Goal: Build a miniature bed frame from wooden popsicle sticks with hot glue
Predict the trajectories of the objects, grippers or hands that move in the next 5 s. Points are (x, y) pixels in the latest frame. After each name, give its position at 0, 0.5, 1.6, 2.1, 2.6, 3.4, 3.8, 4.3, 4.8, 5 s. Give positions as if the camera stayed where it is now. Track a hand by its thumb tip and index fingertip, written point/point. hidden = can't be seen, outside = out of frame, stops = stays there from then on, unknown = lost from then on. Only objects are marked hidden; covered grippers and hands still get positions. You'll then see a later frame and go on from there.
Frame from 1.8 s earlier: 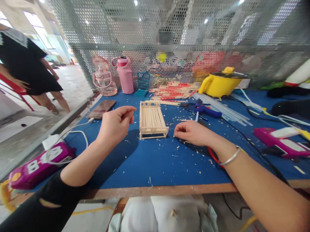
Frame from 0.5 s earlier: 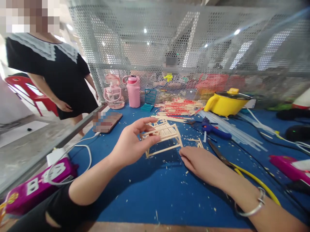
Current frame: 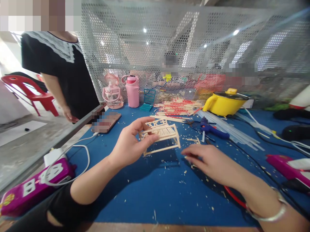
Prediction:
miniature wooden stick bed frame: (161, 135) (161, 137) (164, 142) (162, 135) (164, 130) (164, 130) (160, 138) (161, 143) (166, 141) (164, 144)
left hand: (158, 136)/(154, 119) (142, 127)/(137, 122) (146, 153)/(143, 145) (159, 154)/(158, 146) (161, 141)/(165, 145) (175, 149)/(165, 143) (166, 148)/(164, 154) (165, 178)/(166, 171) (167, 149)/(176, 129) (167, 157)/(178, 127)
right hand: (189, 156)/(182, 157) (174, 135)/(168, 136) (177, 135)/(178, 135) (171, 137)/(172, 137) (171, 135)/(170, 136) (176, 135)/(175, 134) (174, 135)/(172, 138) (173, 139)/(174, 139) (177, 150)/(175, 150) (176, 149)/(172, 151)

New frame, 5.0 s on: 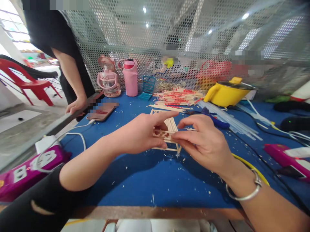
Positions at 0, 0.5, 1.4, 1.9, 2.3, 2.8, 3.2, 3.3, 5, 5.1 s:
miniature wooden stick bed frame: (165, 131) (164, 131) (160, 127) (159, 128) (159, 128) (159, 128) (160, 128) (159, 129) (159, 117) (157, 115)
left hand: (168, 145)/(181, 113) (169, 142)/(182, 109) (160, 142)/(171, 124) (161, 143)/(168, 119) (160, 143)/(170, 117) (158, 143)/(170, 118) (158, 143)/(171, 118) (158, 143)/(171, 118) (157, 125)/(150, 100) (156, 121)/(146, 99)
right hand: (178, 136)/(173, 138) (177, 139)/(170, 139) (169, 146)/(165, 143) (165, 142)/(165, 144) (164, 142)/(164, 145) (171, 148)/(166, 141) (170, 148)/(166, 142) (170, 147)/(166, 143) (216, 126)/(210, 119) (213, 121)/(211, 115)

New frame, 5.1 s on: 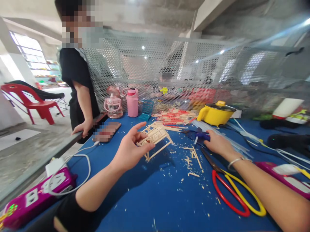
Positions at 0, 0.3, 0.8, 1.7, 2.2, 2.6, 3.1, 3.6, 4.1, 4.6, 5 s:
miniature wooden stick bed frame: (155, 138) (155, 138) (155, 138) (155, 139) (155, 139) (156, 140) (158, 142) (159, 145) (157, 145) (158, 145) (155, 139)
blue hot glue gun: (202, 136) (216, 123) (193, 146) (189, 147) (192, 146) (213, 151) (203, 136) hidden hidden hidden hidden
left hand: (154, 143)/(146, 124) (155, 142)/(146, 124) (156, 144)/(147, 125) (156, 145)/(149, 126) (156, 146)/(149, 126) (157, 146)/(149, 126) (157, 147)/(151, 127) (158, 151)/(154, 129) (159, 152)/(155, 129) (158, 151)/(155, 129) (156, 142)/(148, 126)
right hand: (205, 140)/(204, 134) (214, 127)/(212, 129) (200, 161)/(192, 155) (197, 160)/(190, 155) (199, 159)/(193, 156) (211, 161)/(202, 147) (209, 139)/(205, 129) (174, 143)/(164, 122) (166, 143)/(156, 123) (166, 142)/(156, 124) (172, 135)/(175, 131)

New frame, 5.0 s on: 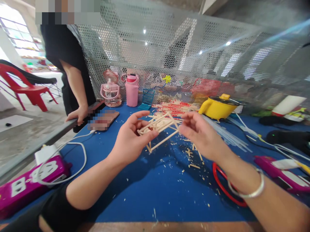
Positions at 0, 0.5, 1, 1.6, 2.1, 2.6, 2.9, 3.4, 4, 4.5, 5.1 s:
miniature wooden stick bed frame: (159, 129) (168, 138) (168, 141) (168, 141) (168, 139) (168, 138) (171, 134) (163, 124) (153, 130) stops
left hand: (161, 132)/(151, 114) (169, 145)/(160, 127) (172, 141)/(160, 119) (174, 140)/(161, 121) (174, 141)/(158, 117) (172, 136)/(158, 116) (168, 142)/(162, 123) (156, 132)/(154, 125) (141, 137)/(148, 121) (208, 207)/(200, 189) (179, 175)/(186, 181)
right hand: (179, 125)/(181, 121) (174, 141)/(172, 145) (170, 146)/(169, 149) (170, 147)/(170, 150) (171, 146)/(170, 150) (169, 146)/(167, 148) (179, 138)/(176, 141) (188, 137)/(188, 147) (213, 125)/(221, 125) (179, 179)/(182, 175) (240, 185)/(228, 184)

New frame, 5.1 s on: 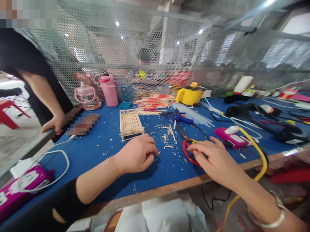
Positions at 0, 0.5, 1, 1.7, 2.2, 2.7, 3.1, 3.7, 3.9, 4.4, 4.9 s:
miniature wooden stick bed frame: (131, 124) (131, 124) (131, 124) (131, 124) (131, 124) (131, 120) (129, 118) (126, 120) (126, 119) stops
left hand: (151, 154)/(158, 158) (155, 154)/(159, 135) (158, 158)/(159, 156) (154, 171)/(164, 173) (131, 135)/(131, 120) (124, 124)/(124, 118) (133, 130)/(128, 128) (143, 125)/(142, 124) (143, 125)/(141, 124) (141, 125)/(142, 125) (135, 124)/(137, 124)
right hand: (195, 150)/(189, 152) (157, 153)/(152, 155) (159, 159)/(161, 168) (189, 132)/(185, 120) (175, 121)/(170, 115) (144, 133)/(144, 126) (139, 120)/(140, 123) (138, 122)/(138, 125) (139, 122)/(139, 125) stops

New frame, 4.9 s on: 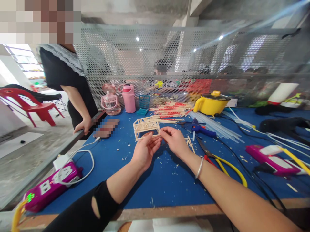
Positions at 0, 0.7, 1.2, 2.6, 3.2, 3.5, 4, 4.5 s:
blue hot glue gun: (202, 130) (197, 127) (207, 125) (182, 135) (183, 135) (186, 135) (197, 127) (191, 122)
right hand: (159, 131)/(158, 134) (202, 134)/(199, 129) (202, 132)/(201, 135) (182, 142)/(181, 142) (183, 143)/(182, 145) (185, 144)/(186, 149) (199, 130)/(197, 120) (189, 123)/(187, 118)

